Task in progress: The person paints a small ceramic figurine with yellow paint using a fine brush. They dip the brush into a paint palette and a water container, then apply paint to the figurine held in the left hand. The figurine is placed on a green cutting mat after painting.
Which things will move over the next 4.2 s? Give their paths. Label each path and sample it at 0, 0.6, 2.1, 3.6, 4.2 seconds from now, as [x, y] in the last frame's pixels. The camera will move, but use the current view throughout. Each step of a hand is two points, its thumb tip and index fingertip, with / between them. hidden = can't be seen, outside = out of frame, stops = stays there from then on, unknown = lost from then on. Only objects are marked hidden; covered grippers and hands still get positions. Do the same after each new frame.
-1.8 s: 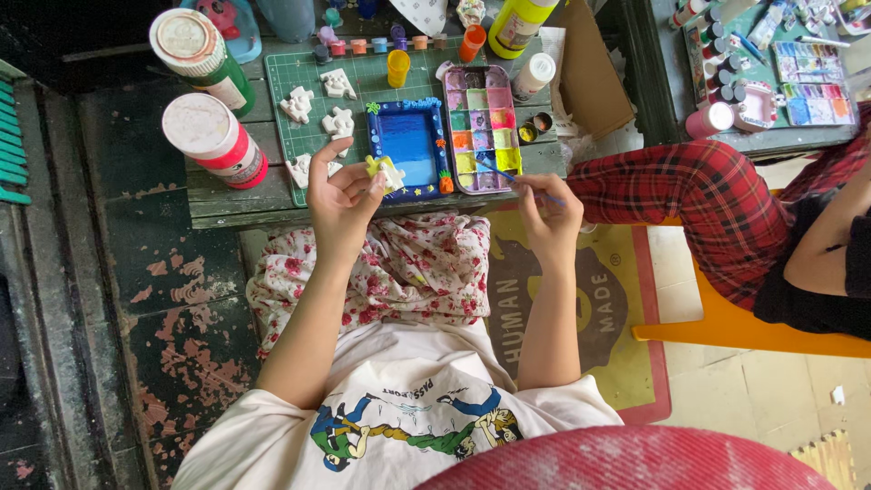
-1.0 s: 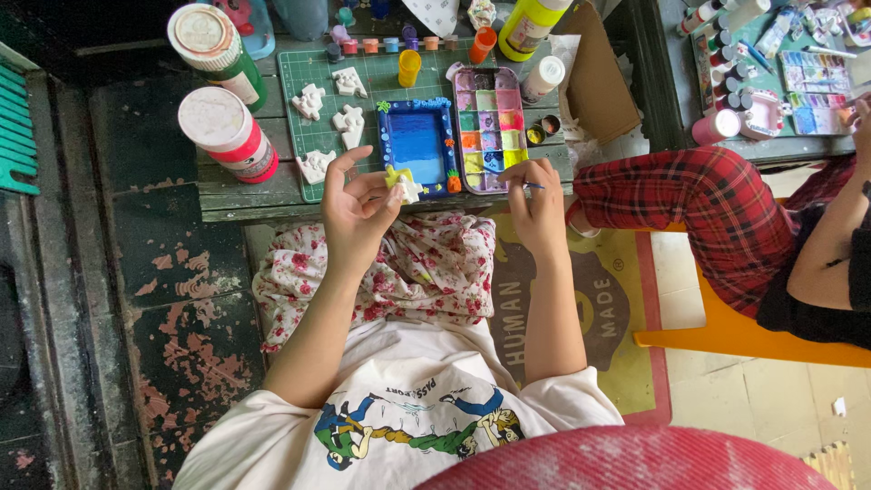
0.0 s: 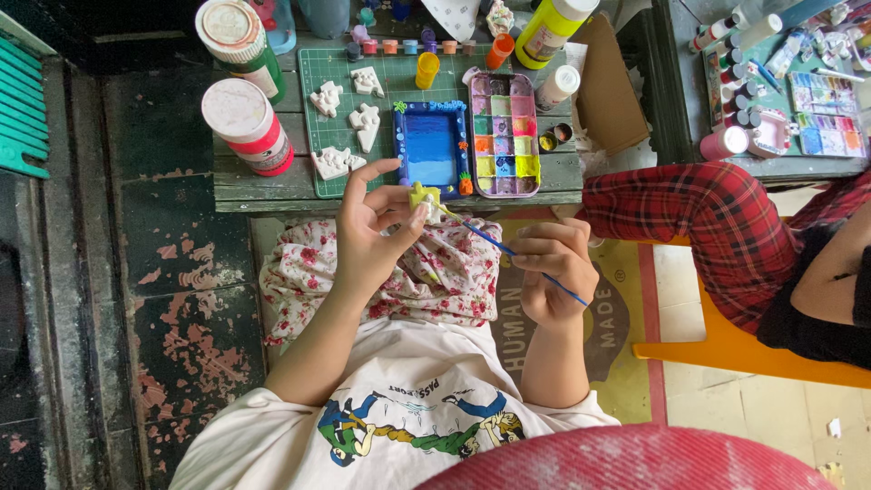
fine blue paintbrush: [513, 255] [529, 248] [513, 253] stops
right hand: [525, 256]/[523, 259] [551, 249]/[557, 248] [527, 255]/[538, 255] stops

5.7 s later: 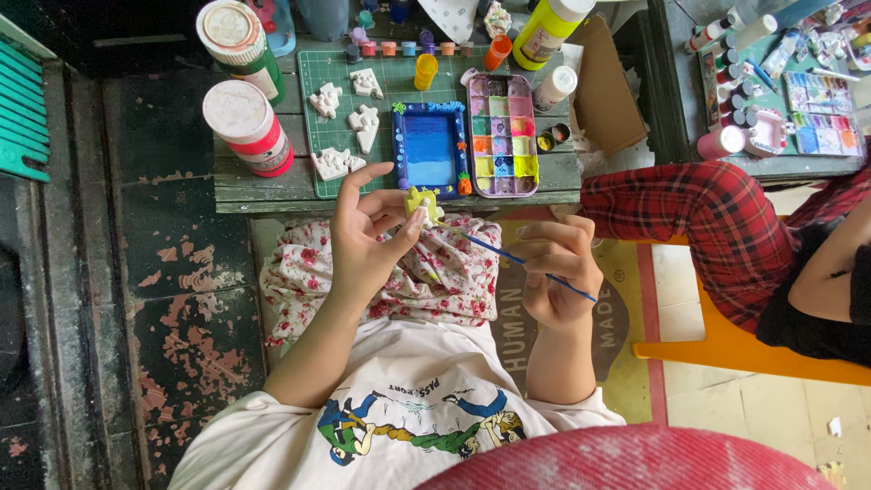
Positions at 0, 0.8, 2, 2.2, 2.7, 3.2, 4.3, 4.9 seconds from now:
right hand: [529, 255]/[539, 258] [521, 265]/[524, 270] [524, 260]/[528, 267] [522, 260]/[528, 266] [527, 260]/[532, 266] [528, 265]/[534, 271] [530, 264]/[537, 271] [524, 264]/[529, 269]

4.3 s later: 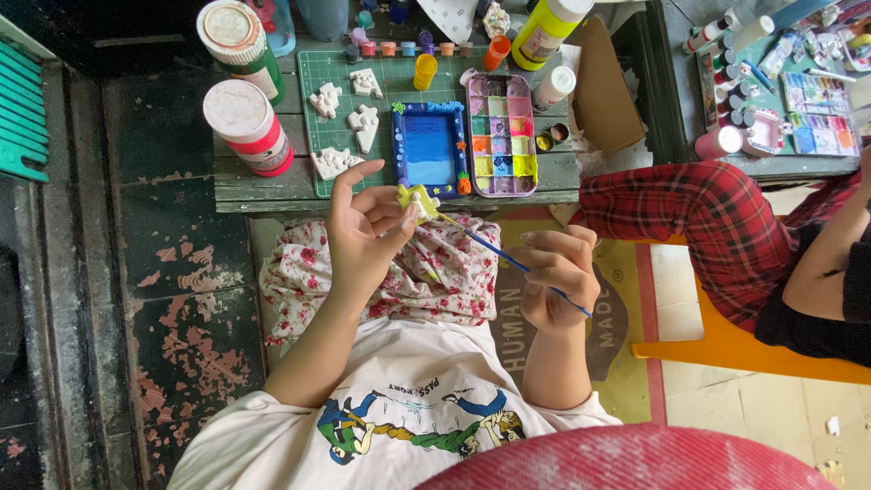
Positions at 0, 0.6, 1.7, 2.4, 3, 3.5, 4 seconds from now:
fine blue paintbrush: [513, 261] [509, 262] [515, 260] [517, 250] [514, 250] [531, 239] [515, 245]
right hand: [529, 264]/[536, 270] [523, 264]/[529, 268] [530, 257]/[536, 261] [534, 253]/[541, 259] [531, 252]/[539, 258] [554, 248]/[564, 246] [531, 249]/[538, 252]

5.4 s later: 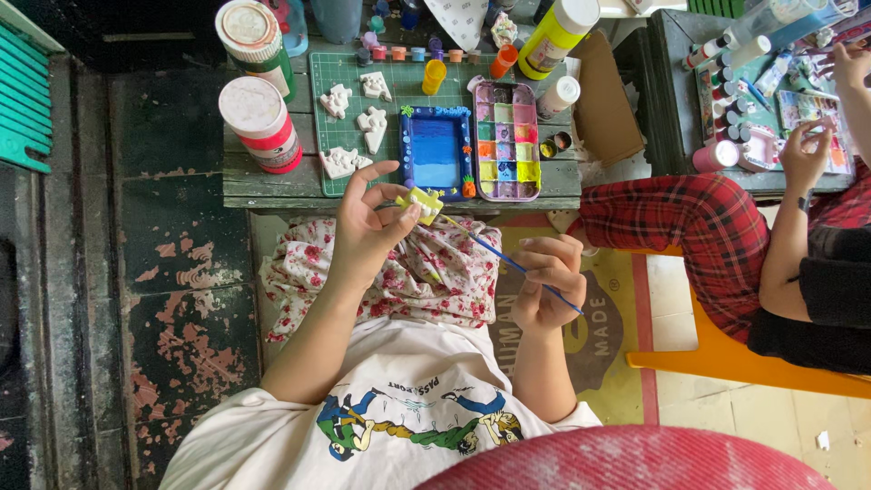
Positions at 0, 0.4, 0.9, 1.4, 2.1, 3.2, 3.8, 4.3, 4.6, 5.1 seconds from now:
small yellow and white ceramic figurine: [422, 204] [422, 204] [420, 204] [419, 204] [418, 202] [438, 217] [439, 222] [447, 217] [452, 214] [434, 207]
fine blue paintbrush: [510, 263] [507, 262] [502, 265] [503, 264] [499, 262] [509, 180] [510, 186] [518, 195] [522, 202] [544, 201]
left hand: [415, 211]/[395, 167] [414, 209]/[394, 167] [410, 210]/[394, 169] [409, 209]/[394, 169] [408, 207]/[392, 169] [434, 226]/[433, 165] [435, 225]/[437, 171] [428, 199]/[437, 183] [428, 206]/[431, 181] [422, 208]/[417, 179]
right hand: [530, 271]/[541, 274] [527, 272]/[537, 274] [523, 273]/[531, 278] [523, 273]/[531, 278] [520, 272]/[528, 275] [442, 248]/[488, 229] [438, 246]/[484, 227] [446, 234]/[496, 224] [448, 231]/[497, 226] [475, 228]/[516, 233]

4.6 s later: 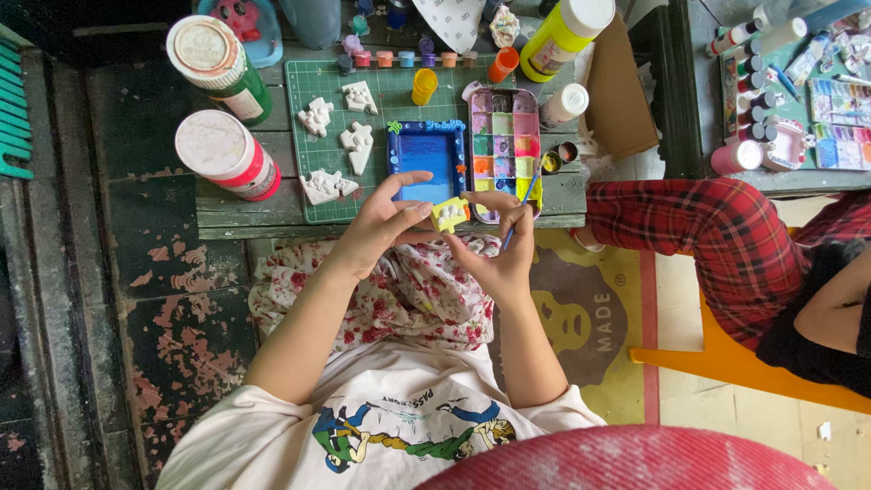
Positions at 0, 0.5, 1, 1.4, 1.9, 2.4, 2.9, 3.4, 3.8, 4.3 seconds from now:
small yellow and white ceramic figurine: [450, 214] [432, 204] [421, 164] [424, 171] [427, 175] [434, 178] [436, 179] [430, 174] stops
fine blue paintbrush: [524, 203] [548, 203] [563, 209] [541, 212] [540, 202] [561, 218] [505, 264] [502, 259] [500, 258] [489, 261]
left hand: [426, 206]/[430, 177] [419, 207]/[415, 174] [403, 167]/[414, 150] [406, 173]/[419, 159] [409, 177]/[422, 162] [415, 178]/[435, 163] [415, 184]/[436, 165] [410, 181]/[425, 159] [407, 180]/[423, 160] [403, 178]/[418, 157]
right hand: [446, 232]/[498, 228] [474, 230]/[517, 235] [567, 222]/[560, 205] [546, 202]/[531, 208] [540, 192]/[525, 201] [594, 233]/[574, 227] [526, 275]/[518, 270] [525, 272]/[514, 267] [523, 272]/[511, 267] [511, 271]/[499, 268]

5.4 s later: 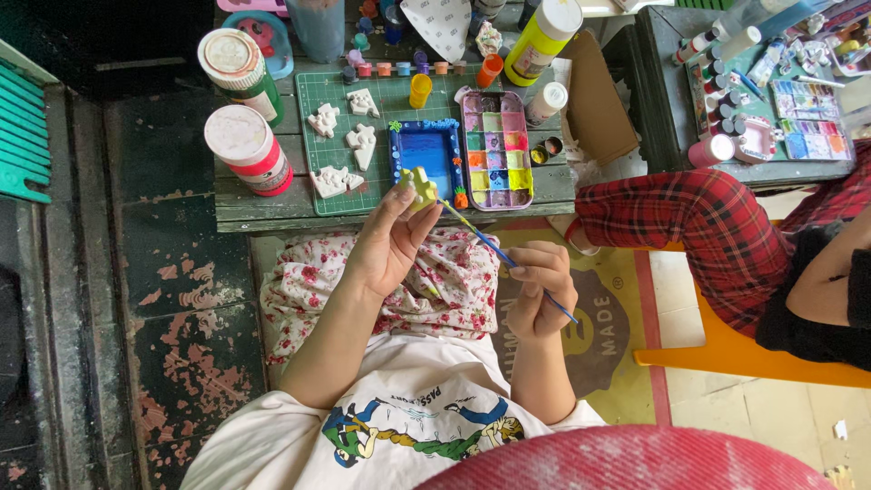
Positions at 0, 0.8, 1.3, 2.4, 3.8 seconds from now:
fine blue paintbrush: [508, 261] [489, 265] [493, 257] [513, 258] [517, 257]
left hand: [403, 190]/[418, 181] [401, 193]/[414, 183] [401, 193]/[411, 185] [407, 197]/[403, 159] [408, 197]/[408, 156]
right hand: [534, 273]/[525, 268] [507, 274]/[497, 272] [515, 268]/[505, 266] [537, 263]/[524, 263] [543, 265]/[529, 263]

